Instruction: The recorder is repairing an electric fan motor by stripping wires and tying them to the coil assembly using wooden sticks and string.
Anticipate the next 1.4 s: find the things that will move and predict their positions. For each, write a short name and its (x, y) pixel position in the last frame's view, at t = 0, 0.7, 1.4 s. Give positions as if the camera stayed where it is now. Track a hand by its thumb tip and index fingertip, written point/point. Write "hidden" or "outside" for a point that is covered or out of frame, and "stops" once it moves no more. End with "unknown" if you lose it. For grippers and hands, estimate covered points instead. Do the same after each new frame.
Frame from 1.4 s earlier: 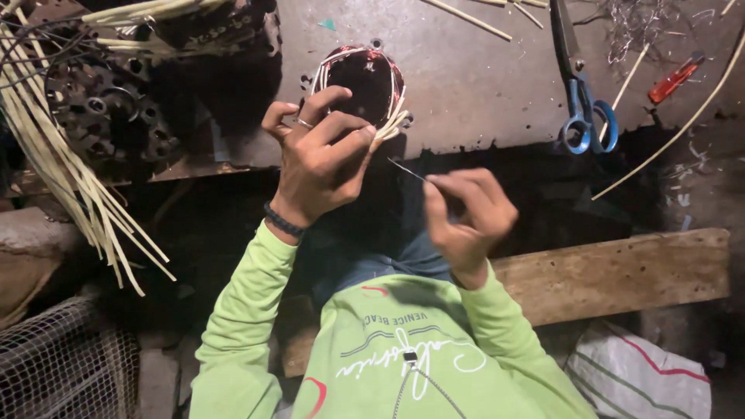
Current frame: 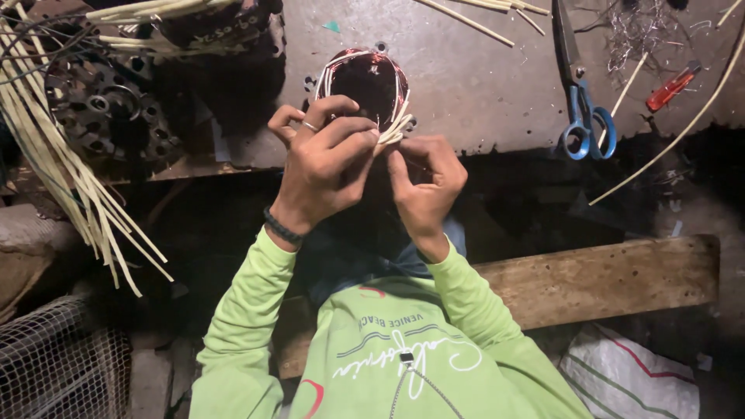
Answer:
right hand: (393, 151)/(402, 147) (388, 135)/(390, 123) (394, 125)/(395, 122)

